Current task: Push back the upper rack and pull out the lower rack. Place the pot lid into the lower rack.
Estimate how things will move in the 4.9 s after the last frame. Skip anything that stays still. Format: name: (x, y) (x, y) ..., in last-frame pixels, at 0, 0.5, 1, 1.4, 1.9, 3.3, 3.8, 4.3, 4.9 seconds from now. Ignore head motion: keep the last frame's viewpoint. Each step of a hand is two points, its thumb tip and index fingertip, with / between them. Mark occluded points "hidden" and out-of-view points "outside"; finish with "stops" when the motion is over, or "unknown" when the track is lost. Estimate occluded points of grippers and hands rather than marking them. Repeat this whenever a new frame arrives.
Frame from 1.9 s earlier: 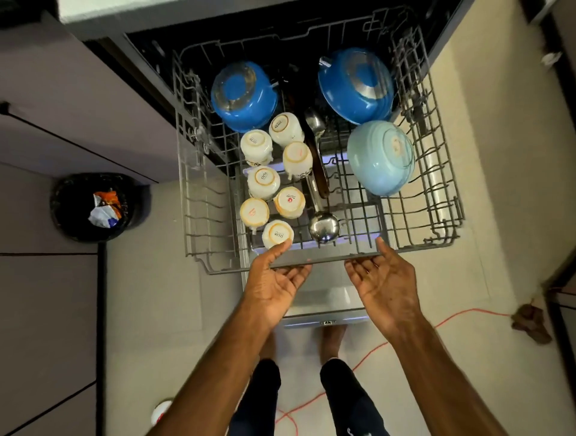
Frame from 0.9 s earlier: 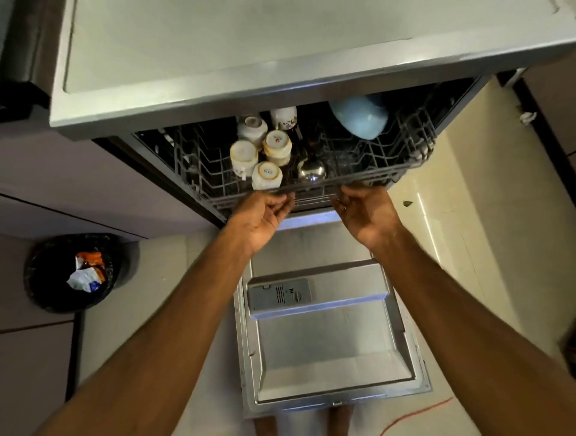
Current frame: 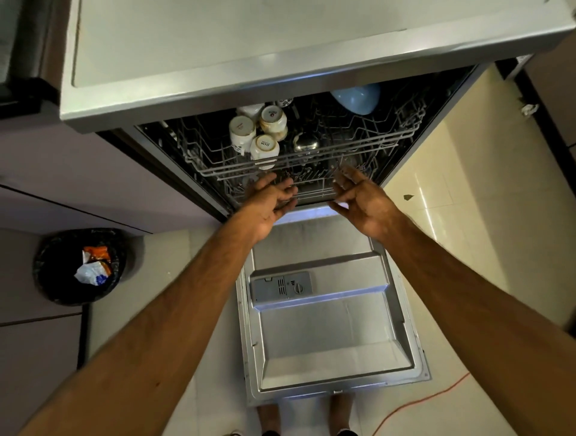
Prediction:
lower dishwasher wire rack: (301, 182) (301, 182) (301, 182) (297, 182) (301, 180) (318, 263) (320, 271) (323, 257) (323, 257)
left hand: (290, 198)/(282, 177) (301, 238)/(303, 224) (288, 249)/(282, 219) (286, 209)/(286, 176) (291, 218)/(292, 194) (314, 381)/(318, 356) (279, 435)/(280, 407) outside/(160, 411) outside
right hand: (339, 204)/(337, 167) (347, 251)/(340, 226) (328, 246)/(329, 214) (310, 208)/(309, 170) (309, 226)/(313, 188) (349, 383)/(345, 357) (358, 416)/(351, 367) (252, 417)/(249, 433) outside

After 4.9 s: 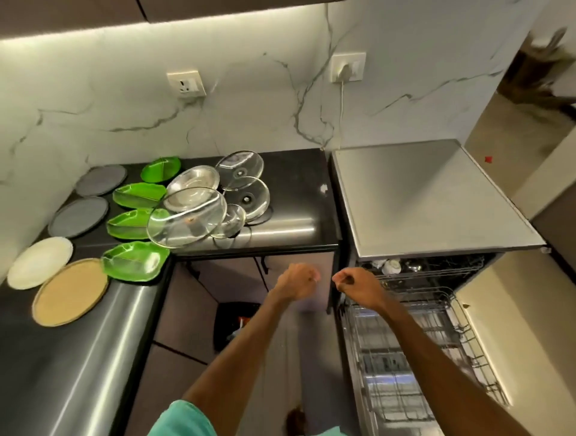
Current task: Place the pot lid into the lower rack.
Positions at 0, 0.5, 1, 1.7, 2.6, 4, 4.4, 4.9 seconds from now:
small glass lid with black knob: (226, 221) (226, 221) (226, 221) (235, 224) (250, 228) (305, 246) (372, 292) (420, 340)
medium glass lid with black knob: (246, 200) (246, 200) (246, 200) (246, 200) (245, 198) (339, 264) (395, 323) (464, 397)
left hand: (309, 282)/(315, 286) (251, 258)/(260, 256) (237, 231)/(236, 226) (229, 227)/(227, 246) (234, 228)/(240, 228) (294, 246)/(305, 237) (368, 274)/(375, 278) (417, 324)/(423, 323)
right hand: (341, 288)/(335, 284) (278, 259)/(273, 256) (253, 221)/(254, 216) (248, 221)/(249, 222) (255, 196)/(261, 199) (341, 281)/(351, 281) (395, 347)/(405, 349) (459, 411)/(471, 423)

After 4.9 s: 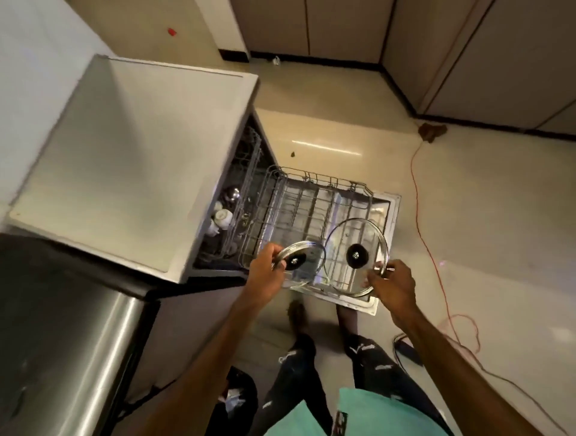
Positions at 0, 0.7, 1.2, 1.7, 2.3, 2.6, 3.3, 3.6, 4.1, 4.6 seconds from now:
small glass lid with black knob: (298, 262) (315, 261) (327, 259) (332, 258) (331, 255) (328, 256) (323, 254) stops
medium glass lid with black knob: (356, 256) (349, 279) (361, 283) (358, 280) (358, 276) (360, 275) (342, 235) (324, 229) (320, 238) (326, 232)
left hand: (281, 264)/(283, 256) (304, 261)/(308, 257) (316, 264)/(323, 258) (321, 264)/(328, 259) (325, 260)/(330, 254) (321, 265)/(327, 255) (321, 254)/(314, 250) (309, 248)/(306, 247) (305, 243)/(305, 237) (310, 233)/(310, 232)
right hand: (366, 274)/(377, 270) (353, 290)/(359, 290) (360, 292)/(369, 294) (359, 290)/(368, 290) (359, 286)/(368, 285) (361, 284)/(370, 284) (352, 249)/(355, 242) (341, 234)/(337, 228) (334, 241)/(331, 234) (341, 233)/(337, 228)

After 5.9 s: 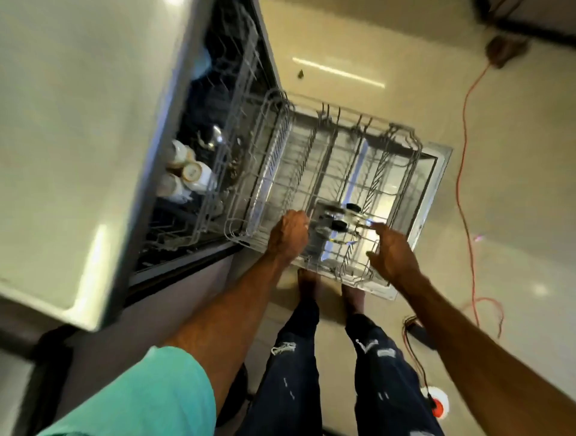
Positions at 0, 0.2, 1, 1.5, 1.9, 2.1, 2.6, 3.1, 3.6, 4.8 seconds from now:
left hand: (301, 223)/(304, 222) (296, 252)/(301, 255) outside outside outside outside outside outside outside outside
right hand: (372, 258)/(375, 228) (361, 278)/(358, 264) outside outside outside outside outside outside outside outside

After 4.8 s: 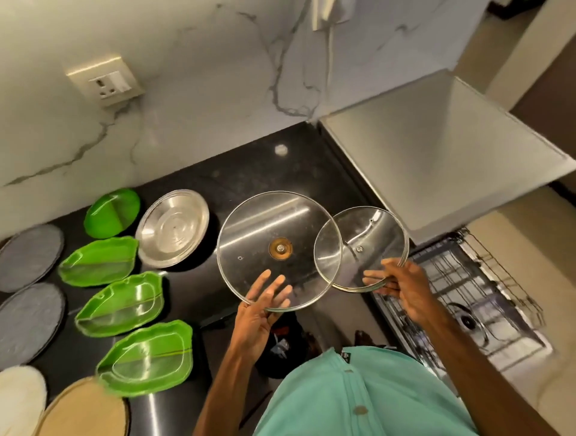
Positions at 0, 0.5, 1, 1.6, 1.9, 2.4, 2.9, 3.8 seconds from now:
wider glass lid with black knob: (361, 249) (453, 297) outside outside outside (559, 321) (513, 307) (498, 304)
large glass lid with rusty center: (280, 251) (357, 261) (473, 320) (520, 278) (511, 276) (491, 278) (483, 272) (473, 269)
left hand: (273, 291)/(271, 274) (358, 307)/(356, 286) (503, 377)/(489, 350) (541, 306)/(528, 291) (537, 291)/(528, 279) (512, 274)/(504, 275) (496, 270)/(491, 266) (479, 270)/(478, 261)
right hand: (382, 264)/(381, 263) (482, 321)/(474, 321) outside outside outside outside (536, 319)/(536, 316) (515, 312)/(515, 306)

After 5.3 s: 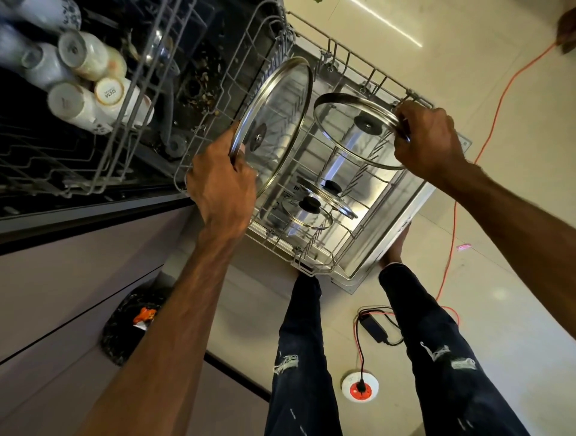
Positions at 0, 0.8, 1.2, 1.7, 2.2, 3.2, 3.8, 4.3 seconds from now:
wider glass lid with black knob: (364, 130) (356, 134) (338, 138) (347, 140) (354, 154) (367, 151) (363, 151) (359, 152)
large glass lid with rusty center: (271, 130) (277, 132) (263, 128) (263, 126) (281, 126) (412, 91) (387, 98) (383, 98)
left hand: (239, 147)/(235, 135) (248, 146)/(245, 132) (235, 139)/(232, 132) (237, 145)/(228, 128) (254, 148)/(249, 135) (345, 129)/(330, 131) (339, 151)/(340, 147) (338, 149)/(338, 148)
right hand: (404, 136)/(399, 122) (393, 141)/(387, 127) (363, 144)/(363, 131) (379, 146)/(376, 132) (388, 175)/(386, 159) (457, 99)/(450, 100) (417, 103)/(420, 93) (429, 103)/(425, 99)

